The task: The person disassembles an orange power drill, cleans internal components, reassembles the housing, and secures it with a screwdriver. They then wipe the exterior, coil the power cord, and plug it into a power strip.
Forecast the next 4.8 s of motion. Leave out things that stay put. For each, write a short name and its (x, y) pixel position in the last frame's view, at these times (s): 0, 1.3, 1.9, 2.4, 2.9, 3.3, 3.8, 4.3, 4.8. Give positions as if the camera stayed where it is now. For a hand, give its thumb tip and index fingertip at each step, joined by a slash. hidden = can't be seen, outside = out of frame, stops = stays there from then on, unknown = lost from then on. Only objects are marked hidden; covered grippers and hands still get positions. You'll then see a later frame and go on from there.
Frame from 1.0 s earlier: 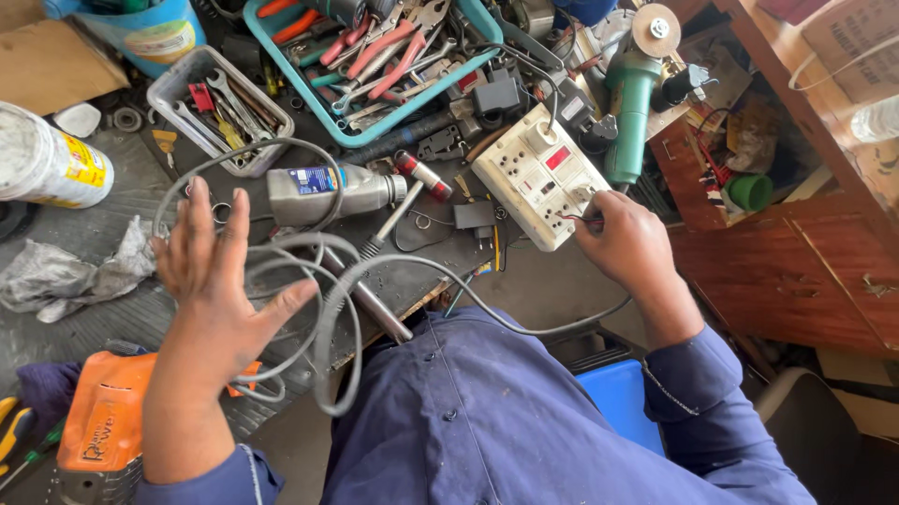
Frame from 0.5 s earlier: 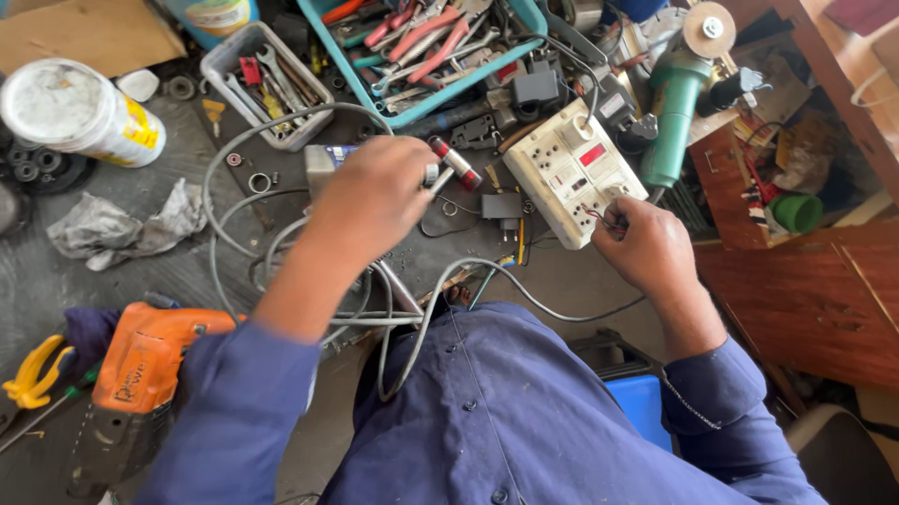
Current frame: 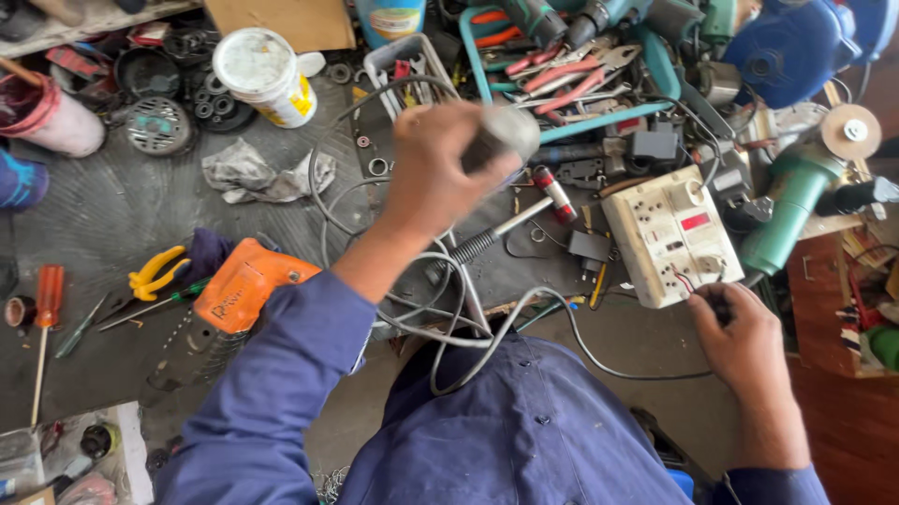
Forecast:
grey plastic oil bottle: (489, 146) (362, 79) stops
grey power cord: (457, 337) (449, 246) (454, 248) (454, 238) (477, 253) (499, 180) (477, 222) (493, 241) (489, 239)
left hand: (499, 159)/(487, 128) (609, 301)/(611, 305) (599, 340)/(606, 303) (527, 293)/(543, 283) (562, 53)/outside (547, 282)/(580, 222) (587, 266)/(624, 233) (607, 268)/(647, 242) (631, 285)/(656, 271)
right hand: (693, 297)/(703, 293) (632, 331)/(643, 322) (678, 309)/(676, 307) outside (837, 272)/(843, 280) (703, 306)/(715, 309) (704, 296)/(713, 300) (706, 306)/(712, 310) (707, 309)/(709, 309)

